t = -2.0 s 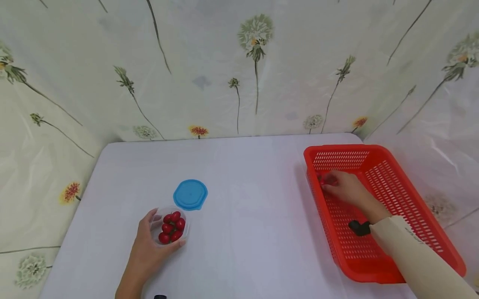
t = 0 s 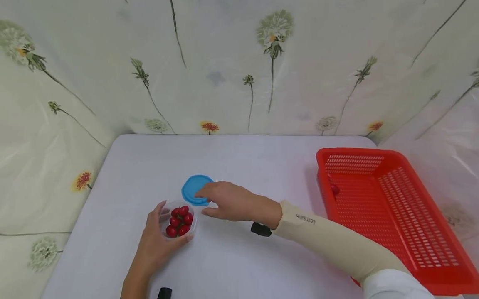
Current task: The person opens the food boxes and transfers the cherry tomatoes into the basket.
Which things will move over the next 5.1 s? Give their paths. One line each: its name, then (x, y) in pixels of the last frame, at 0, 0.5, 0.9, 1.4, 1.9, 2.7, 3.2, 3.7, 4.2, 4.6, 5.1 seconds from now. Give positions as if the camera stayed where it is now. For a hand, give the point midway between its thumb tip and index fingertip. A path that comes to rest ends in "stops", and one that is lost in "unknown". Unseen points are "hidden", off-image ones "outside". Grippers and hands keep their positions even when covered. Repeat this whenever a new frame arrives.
red cherry tomato: hidden hidden hidden hidden hidden (176, 212) (191, 209) (217, 200) (245, 197) (271, 192) (307, 185)
right hand: (210, 204) (191, 221) (188, 221) (188, 218) (182, 216) (181, 214) (202, 208) (226, 201) (251, 201) (274, 196) (309, 189)

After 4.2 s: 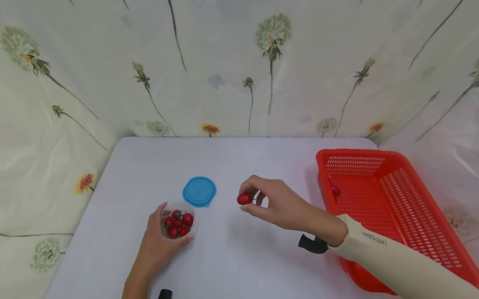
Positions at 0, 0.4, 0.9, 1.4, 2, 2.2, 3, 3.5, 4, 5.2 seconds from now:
red cherry tomato: (244, 199) (270, 193) (307, 186) (341, 177) (340, 180) (337, 182) (335, 183) stops
right hand: (250, 202) (273, 197) (308, 190) (343, 180) (342, 181) (339, 182) (337, 182) (341, 174) (321, 160) (185, 218)

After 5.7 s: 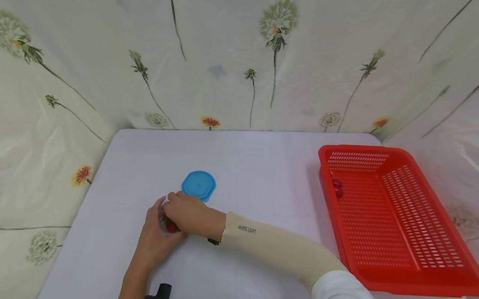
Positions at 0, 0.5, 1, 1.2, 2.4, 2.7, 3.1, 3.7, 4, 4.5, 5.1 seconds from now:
red cherry tomato: hidden hidden hidden hidden hidden hidden (174, 212) (174, 213) (173, 215) (179, 216) (260, 189)
right hand: (185, 216) (182, 214) (184, 217) (185, 220) (184, 218) (180, 218) (180, 215) (180, 216) (179, 219) (190, 218) (264, 193)

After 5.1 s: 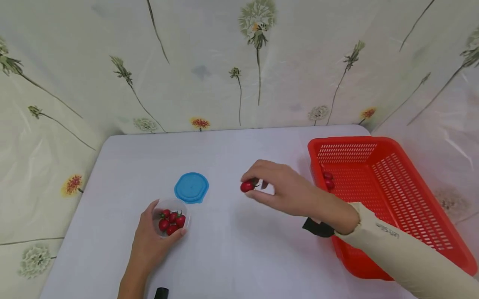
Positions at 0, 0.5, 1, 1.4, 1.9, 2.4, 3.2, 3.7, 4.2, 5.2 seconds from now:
red cherry tomato: (247, 186) (323, 157) (328, 164) (328, 169) stops
right hand: (253, 190) (325, 158) (332, 164) (330, 168) (329, 168) (331, 147) (227, 183) (195, 208) (187, 223) (185, 222)

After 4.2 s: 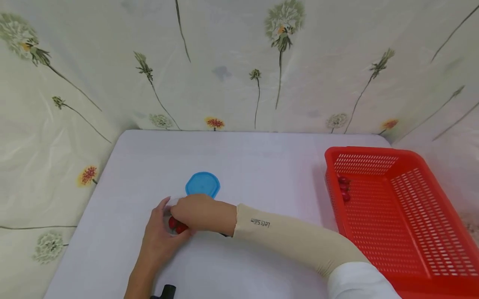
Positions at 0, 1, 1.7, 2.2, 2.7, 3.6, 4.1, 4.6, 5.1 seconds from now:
red cherry tomato: hidden hidden hidden hidden (176, 217) (208, 204) (266, 185) (326, 184) (361, 180)
right hand: (196, 223) (194, 222) (196, 224) (190, 223) (188, 218) (221, 207) (276, 190) (332, 188) (365, 184)

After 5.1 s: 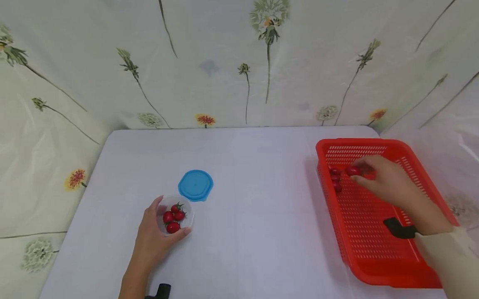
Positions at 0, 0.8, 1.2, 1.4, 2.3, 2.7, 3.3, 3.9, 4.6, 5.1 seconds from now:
red cherry tomato: (352, 170) (346, 183) stops
right hand: (356, 174) (346, 184) (346, 185) (347, 184) (297, 169) (241, 193) (187, 219) (185, 220) (182, 216) (182, 217)

